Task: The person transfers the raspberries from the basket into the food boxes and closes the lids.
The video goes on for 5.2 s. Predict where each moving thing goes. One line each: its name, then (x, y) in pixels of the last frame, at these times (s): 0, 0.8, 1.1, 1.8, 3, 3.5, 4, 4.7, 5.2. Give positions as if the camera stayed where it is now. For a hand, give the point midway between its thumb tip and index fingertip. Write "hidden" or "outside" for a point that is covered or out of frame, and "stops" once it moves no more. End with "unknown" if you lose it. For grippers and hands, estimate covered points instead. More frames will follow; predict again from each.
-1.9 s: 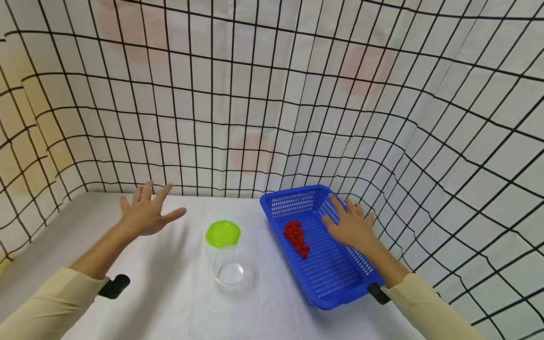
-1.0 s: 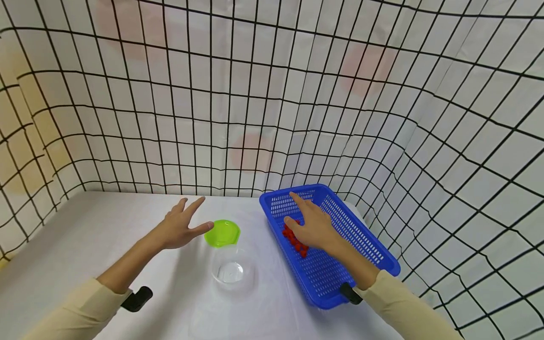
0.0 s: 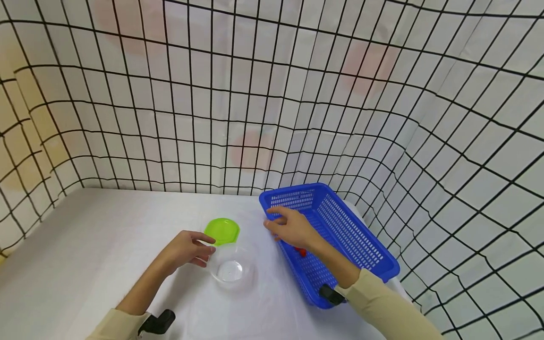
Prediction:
red raspberry: (305, 246) (305, 246) (305, 246) (305, 246) (305, 246) (305, 246) (303, 245) (304, 245) (305, 230)
right hand: (270, 217) (275, 212) (285, 205) (306, 208) (308, 238) (308, 241) (308, 244) (308, 242) (308, 228)

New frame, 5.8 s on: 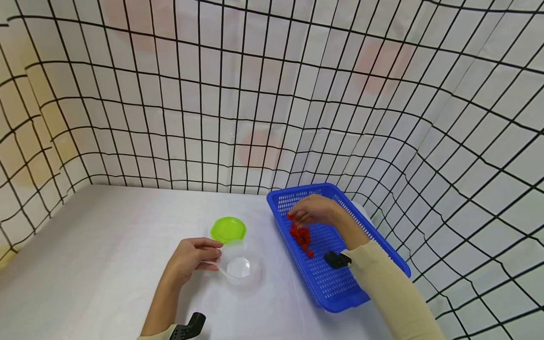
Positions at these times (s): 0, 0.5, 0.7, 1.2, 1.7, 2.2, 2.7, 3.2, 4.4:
red raspberry: (290, 216) (268, 217) (260, 224) (250, 241) (251, 247) (251, 246) (245, 259) stops
right hand: (293, 214) (271, 215) (263, 222) (253, 239) (253, 244) (252, 244) (252, 243) (261, 226) (312, 222)

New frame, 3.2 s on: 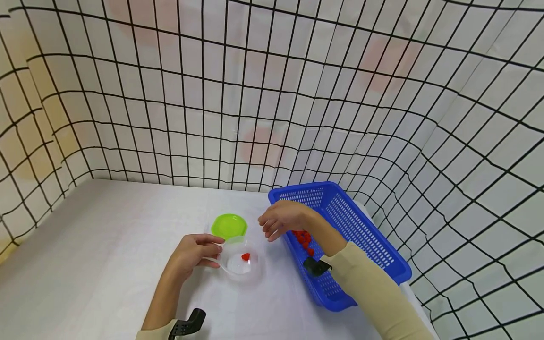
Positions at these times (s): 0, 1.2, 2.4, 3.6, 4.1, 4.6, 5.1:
red raspberry: (311, 252) (311, 252) (311, 253) (313, 250) (309, 233) (295, 218) (276, 213)
right hand: (262, 224) (314, 220) (313, 248) (314, 245) (311, 231) (298, 214) (279, 211)

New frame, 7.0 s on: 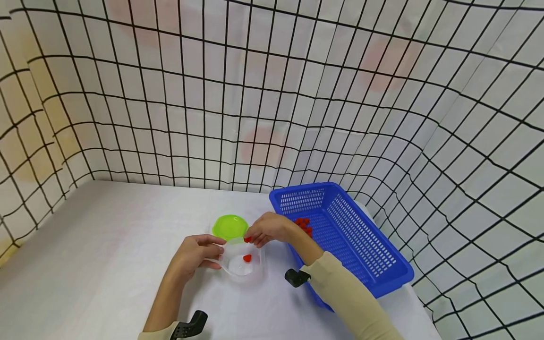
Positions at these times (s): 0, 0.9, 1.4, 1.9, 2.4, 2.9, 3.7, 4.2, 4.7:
red raspberry: (247, 239) (244, 246) (231, 262) stops
right hand: (248, 237) (248, 238) (249, 237) (257, 219) (287, 208) (307, 220) (316, 234) (314, 236) (312, 237)

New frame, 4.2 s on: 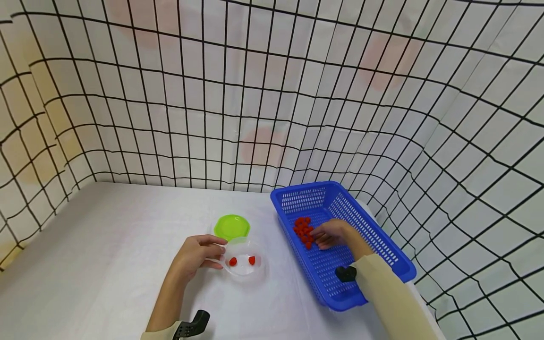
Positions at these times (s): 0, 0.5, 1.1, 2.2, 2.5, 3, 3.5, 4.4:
red raspberry: (310, 238) (310, 238) (310, 238) (307, 223) (294, 214) (266, 219) (247, 230) (241, 239)
right hand: (315, 235) (314, 236) (314, 236) (311, 219) (297, 212) (269, 218) (250, 228) (244, 236)

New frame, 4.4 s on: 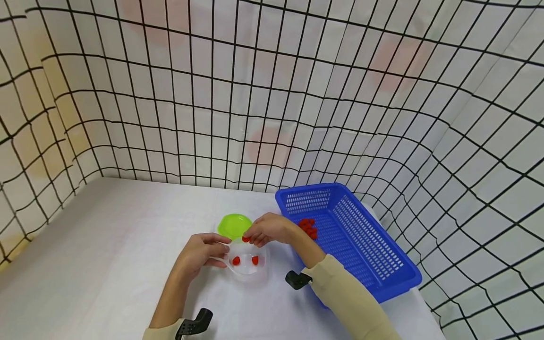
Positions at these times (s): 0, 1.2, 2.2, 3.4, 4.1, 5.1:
red raspberry: (246, 239) (248, 263) stops
right hand: (248, 236) (250, 236) (263, 217) (312, 226) (319, 239) (315, 245)

